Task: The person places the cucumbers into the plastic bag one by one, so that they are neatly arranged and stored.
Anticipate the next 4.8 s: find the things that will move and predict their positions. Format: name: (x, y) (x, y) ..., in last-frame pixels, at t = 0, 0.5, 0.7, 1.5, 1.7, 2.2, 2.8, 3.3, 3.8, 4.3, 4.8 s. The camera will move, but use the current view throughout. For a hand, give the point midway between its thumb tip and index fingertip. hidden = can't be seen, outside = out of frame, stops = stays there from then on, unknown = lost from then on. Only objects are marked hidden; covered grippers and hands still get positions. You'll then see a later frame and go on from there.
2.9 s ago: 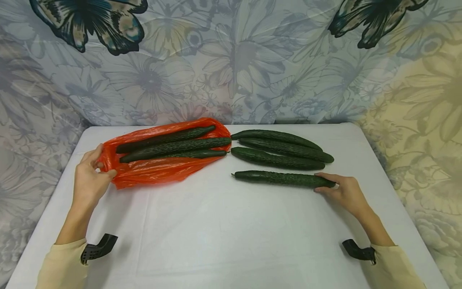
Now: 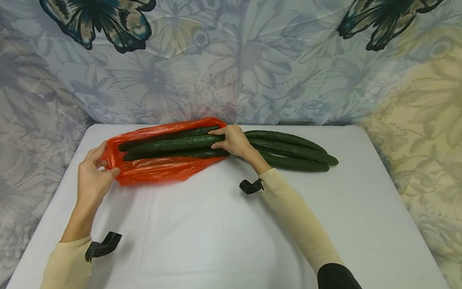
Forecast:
straight green cucumber: (178, 144) (169, 141) stops
right hand: (215, 140) (203, 136) (203, 133) (204, 132) (205, 131) (218, 131) (247, 137) (280, 146) (303, 158) (307, 172) (309, 177)

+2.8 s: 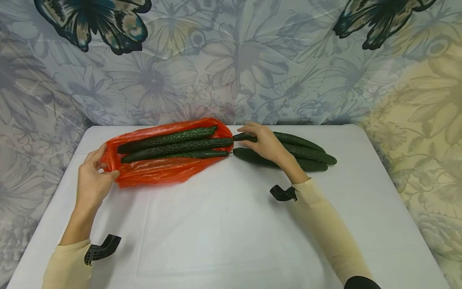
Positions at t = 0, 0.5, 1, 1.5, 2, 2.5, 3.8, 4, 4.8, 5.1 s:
thick green cucumber: (279, 161) (279, 161) (279, 161) (277, 168) (277, 168) (276, 169) (266, 166) (259, 162) (210, 147) (190, 149)
right hand: (245, 137) (278, 146) (302, 158) (306, 171) (308, 176) (305, 180) (297, 174) (291, 170) (246, 150) (225, 150)

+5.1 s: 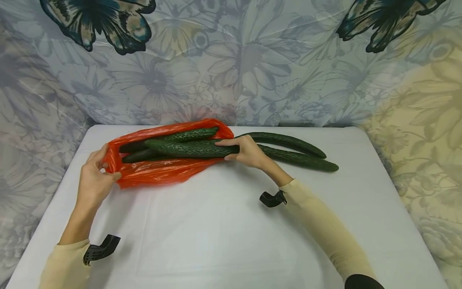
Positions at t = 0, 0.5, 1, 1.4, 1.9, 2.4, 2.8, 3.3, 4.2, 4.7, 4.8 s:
thick green cucumber: (191, 149) (166, 153) stops
left hand: (118, 157) (117, 158) (117, 158) (117, 159) (115, 153) (114, 149) (114, 150) (114, 153) stops
right hand: (226, 151) (201, 151) (194, 146) (198, 146) (219, 140) (266, 140) (296, 148) (309, 156) (326, 166) stops

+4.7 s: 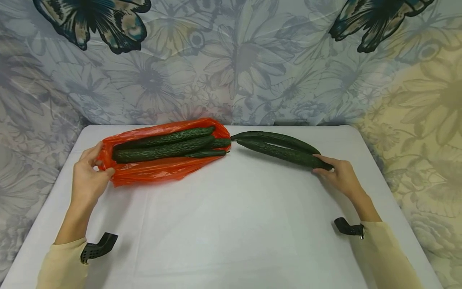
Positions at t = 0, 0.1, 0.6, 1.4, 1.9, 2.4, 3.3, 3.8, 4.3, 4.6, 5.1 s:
long green cucumber: (284, 153) (282, 153) (260, 145) (205, 139) (183, 138) (171, 139) (166, 137) stops
right hand: (321, 163) (319, 160) (301, 148) (249, 137) (227, 134) (212, 134) (205, 128) (227, 122) (264, 127) (286, 134) (308, 146)

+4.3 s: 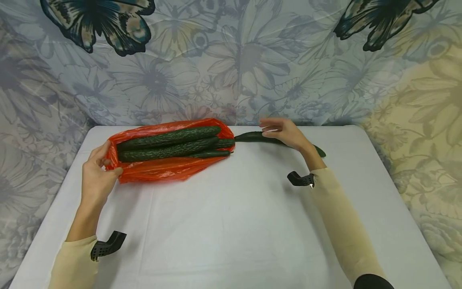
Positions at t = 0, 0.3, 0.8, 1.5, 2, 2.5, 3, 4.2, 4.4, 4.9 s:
curved green cucumber: (280, 139) (280, 139) (281, 139) (279, 140) (280, 133) (258, 136) (218, 139) (180, 147) (178, 151) (178, 158)
right hand: (268, 127) (290, 134) (313, 147) (312, 151) (315, 151) (292, 148) (258, 144) (217, 147) (217, 151) (214, 154)

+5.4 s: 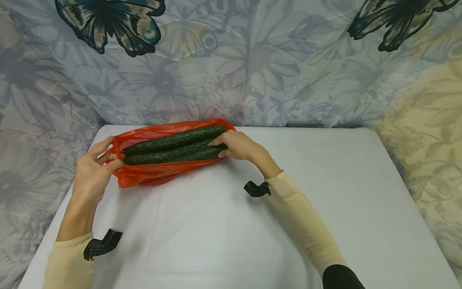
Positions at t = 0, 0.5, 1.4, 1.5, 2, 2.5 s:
curved green cucumber: (181, 157) (187, 159) (191, 160) stops
right hand: (220, 153) (222, 155) (244, 137) (245, 138) (243, 140) (250, 141)

